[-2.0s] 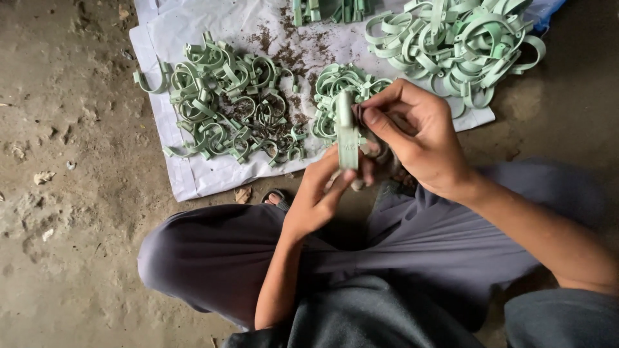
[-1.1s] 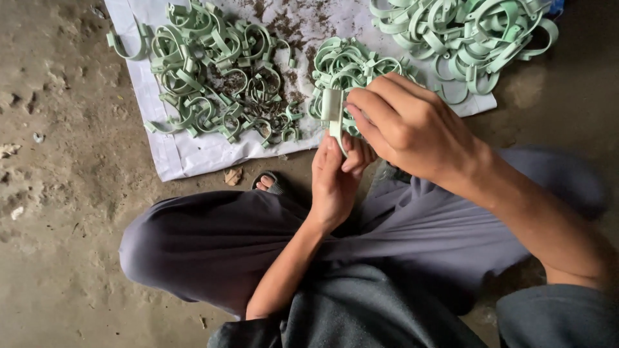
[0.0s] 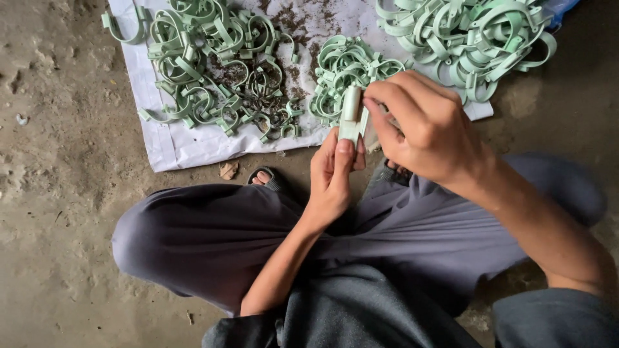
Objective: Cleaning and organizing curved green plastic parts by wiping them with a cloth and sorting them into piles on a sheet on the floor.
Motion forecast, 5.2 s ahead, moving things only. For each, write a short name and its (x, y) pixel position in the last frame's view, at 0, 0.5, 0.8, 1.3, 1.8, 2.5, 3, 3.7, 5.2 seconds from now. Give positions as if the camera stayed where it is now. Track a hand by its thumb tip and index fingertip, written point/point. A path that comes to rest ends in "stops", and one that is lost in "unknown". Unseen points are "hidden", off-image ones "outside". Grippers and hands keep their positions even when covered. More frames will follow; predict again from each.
curved green plastic clamp: (349, 126) (347, 128) (346, 144) (353, 137) (356, 138) (291, 130) (276, 123) (374, 121) (358, 85)
dirty gray-brown cloth: (375, 133) (374, 148) (420, 120) (387, 152) (408, 114) (376, 136) (369, 130) (410, 116) (391, 138)
left hand: (343, 143)/(358, 154) (337, 144)/(351, 158) (333, 151)/(344, 173) (343, 145)/(353, 168) (346, 147)/(356, 168) (352, 141)/(348, 135) (342, 135)/(336, 128) (344, 131)/(358, 122) (369, 150)/(359, 138)
right hand: (370, 97)/(364, 98) (373, 119)/(369, 117) (442, 66)/(448, 61) (382, 115)/(375, 118) (418, 78)/(404, 93) (376, 103)/(371, 109) (361, 127)/(354, 129) (378, 88)/(380, 85) (367, 129)/(363, 125)

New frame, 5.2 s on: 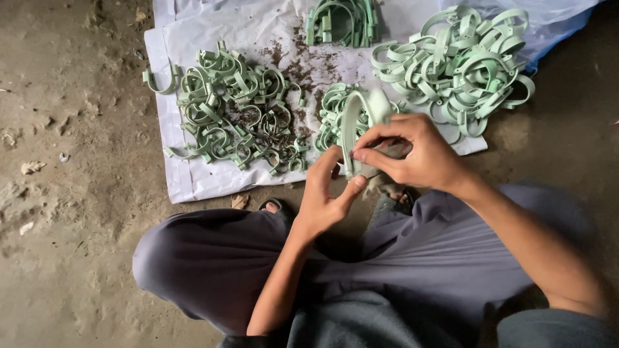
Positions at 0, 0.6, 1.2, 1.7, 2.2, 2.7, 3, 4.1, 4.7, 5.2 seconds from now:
curved green plastic clamp: (350, 121) (358, 116) (342, 130) (341, 127) (343, 138) (337, 133) (341, 133) (339, 141) (346, 139) (345, 144)
dirty gray-brown cloth: (379, 162) (377, 162) (364, 161) (363, 158) (363, 158) (363, 162) (360, 160) (361, 161) (381, 141) (398, 132)
left hand: (362, 173)/(354, 165) (350, 170)/(355, 159) (331, 161)/(345, 164) (331, 164)/(340, 176) (339, 168)/(336, 190) (342, 169)/(350, 173) (337, 167)/(350, 177) (328, 171)/(345, 184) (326, 171)/(345, 177) (318, 176)/(330, 184)
right hand: (358, 155)/(354, 152) (357, 146)/(350, 146) (342, 149)/(351, 154) (344, 143)/(340, 141) (357, 118)/(352, 119) (346, 135)/(343, 135) (346, 133)/(346, 133) (350, 136)/(345, 132) (392, 87)/(379, 78) (425, 54)/(412, 45)

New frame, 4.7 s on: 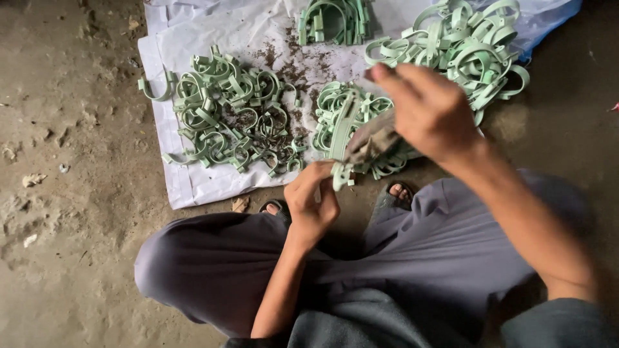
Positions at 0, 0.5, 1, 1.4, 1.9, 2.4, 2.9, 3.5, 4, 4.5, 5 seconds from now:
curved green plastic clamp: (340, 137) (339, 142) (334, 162) (356, 143) (342, 143) (345, 136) (346, 159) (319, 155) (356, 163) (312, 155) (282, 144)
dirty gray-brown cloth: (375, 138) (392, 128) (369, 184) (373, 180) (409, 129) (378, 171) (400, 139) (406, 143) (399, 158) (384, 144) (358, 175)
left hand: (322, 171)/(341, 175) (314, 176)/(327, 184) (300, 156)/(298, 139) (339, 166)/(342, 168) (327, 172)/(336, 180) (329, 169)/(334, 176) (327, 197)/(338, 192) (300, 199)/(323, 212) (335, 198)/(350, 200) (316, 165)/(315, 139) (293, 160)/(295, 151)
right hand: (383, 85)/(371, 75) (414, 50)/(402, 42) (355, 132)/(353, 144) (365, 124)/(357, 137) (396, 115)/(399, 98) (361, 160)/(356, 146) (399, 119)/(400, 110) (407, 96)/(404, 86) (385, 128)/(372, 111) (367, 132)/(363, 121) (364, 162)/(350, 157)

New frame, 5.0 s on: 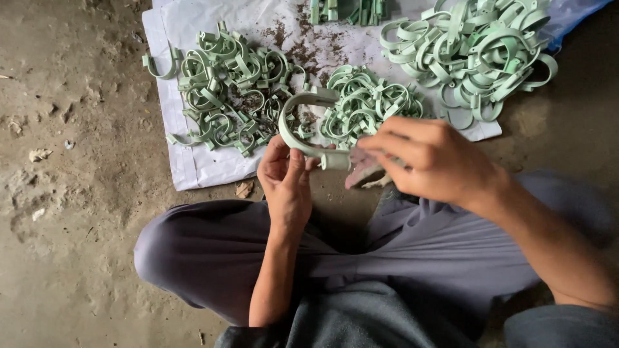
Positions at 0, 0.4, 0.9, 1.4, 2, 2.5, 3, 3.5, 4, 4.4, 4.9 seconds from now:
curved green plastic clamp: (288, 130) (305, 137) (321, 136) (345, 122) (377, 88) outside outside outside outside outside (515, 14)
dirty gray-brown cloth: (368, 167) (384, 158) (357, 156) (377, 163) (394, 145) (309, 117) (289, 99) (287, 95) (295, 96) (293, 96) (290, 94)
left hand: (298, 148)/(301, 138) (305, 151)/(305, 137) (334, 153)/(329, 153) (344, 150)/(348, 148) (391, 172)/(376, 138) (302, 141)/(295, 128) (279, 98)/(286, 103) (280, 96)/(286, 102) (288, 94)/(292, 95) (283, 93)/(288, 89) (284, 99)/(288, 100)
right hand: (375, 153)/(360, 147) (360, 162)/(355, 145) (353, 151)/(343, 156) (362, 137)/(357, 134) (380, 75)/(380, 96) (506, 21)/(465, 45) (455, 79)/(460, 48) outside outside outside (498, 15)/(505, 19)

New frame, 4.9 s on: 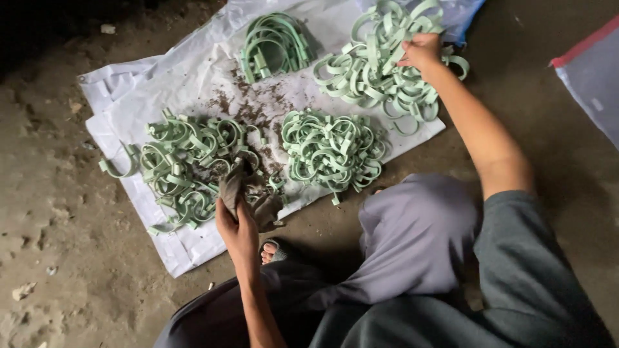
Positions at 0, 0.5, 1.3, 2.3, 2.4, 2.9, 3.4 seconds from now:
dirty gray-brown cloth: (244, 191) (243, 208) (314, 201) (300, 248) (297, 250) (317, 257) (299, 265)
curved green plastic clamp: hidden hidden hidden (180, 137) (182, 139) (136, 151) (241, 243)
left hand: (240, 198)/(243, 198) (240, 214)/(240, 203) (314, 242)/(295, 213) (197, 135)/(194, 147) (193, 139)/(191, 143) (157, 163)/(146, 143) (253, 266)/(257, 251)
right hand: (400, 45)/(407, 45) (402, 49)/(411, 26) (311, 188)/(307, 180) (375, 235)/(350, 244) (377, 232)/(346, 245) (354, 223)/(351, 196) (301, 248)/(283, 228)

